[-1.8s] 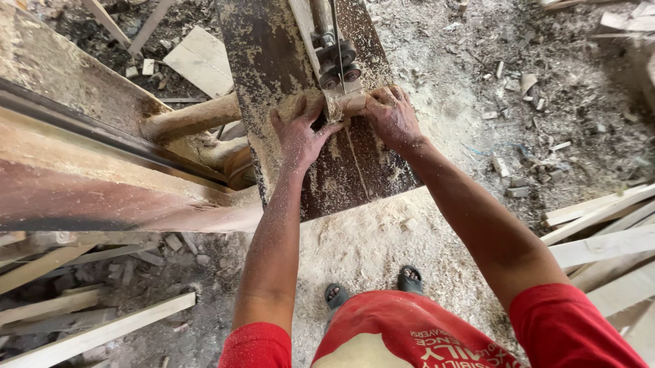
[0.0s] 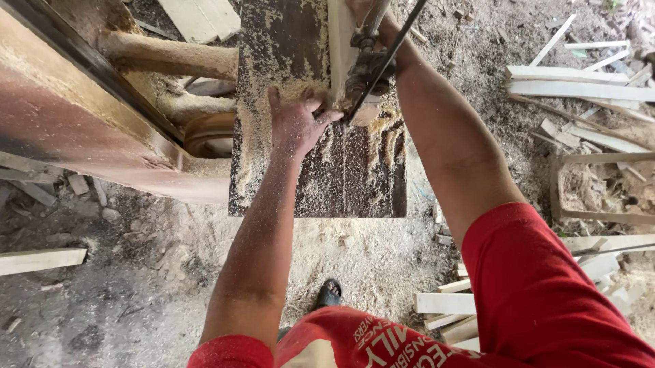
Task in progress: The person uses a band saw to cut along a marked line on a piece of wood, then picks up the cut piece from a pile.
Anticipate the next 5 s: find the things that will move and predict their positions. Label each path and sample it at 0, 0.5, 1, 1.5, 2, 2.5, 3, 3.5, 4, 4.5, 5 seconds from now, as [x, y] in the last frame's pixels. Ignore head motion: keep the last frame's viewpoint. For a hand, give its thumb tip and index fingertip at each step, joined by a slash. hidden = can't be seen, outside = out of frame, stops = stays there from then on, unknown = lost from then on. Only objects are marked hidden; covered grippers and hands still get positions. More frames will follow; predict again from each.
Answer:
long pale sawn wooden boards: [350, 36] [349, 30] [408, 75] stops
left hand: [340, 116]/[324, 101] [302, 95]/[308, 91] [227, 195]/[231, 173] outside unknown
right hand: outside [374, 1]/outside [404, 314]/[408, 305] [354, 273]/[353, 262] [366, 269]/[365, 264] [402, 331]/[396, 331] [406, 281]/[404, 281] [365, 326]/[364, 330] [392, 336]/[389, 346] [366, 343]/[367, 342] outside

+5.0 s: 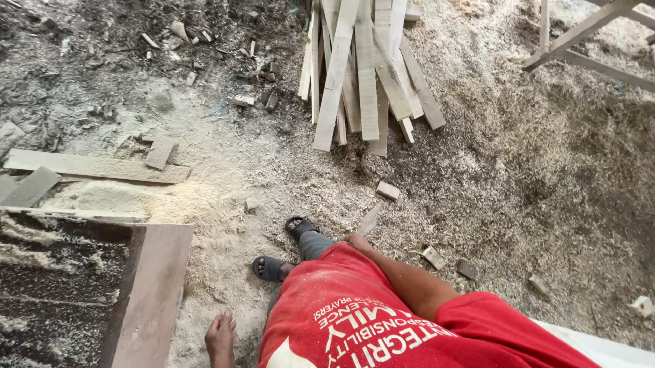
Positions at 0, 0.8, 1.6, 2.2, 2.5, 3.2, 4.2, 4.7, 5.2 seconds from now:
long pale sawn wooden boards: outside outside outside outside outside outside outside [162, 308] [206, 236]
left hand: [227, 304]/[222, 306] outside [250, 367]/[260, 362] outside/[266, 362] outside/[271, 364] outside [72, 324]/[106, 300] [80, 311]/[115, 280] [150, 208]/[187, 195]
right hand: [330, 243]/[333, 241] [290, 210]/[289, 204] outside outside outside outside [127, 237]/[96, 204] [335, 275]/[318, 242] [393, 286]/[386, 279]

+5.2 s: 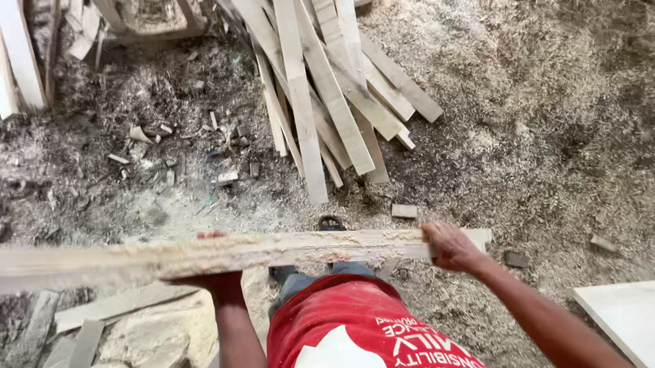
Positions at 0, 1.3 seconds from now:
long pale sawn wooden boards: [235, 254] [344, 103]
left hand: [171, 256]/[200, 228] [287, 276]/[292, 282]
right hand: [431, 241]/[423, 236] [393, 289]/[396, 301]

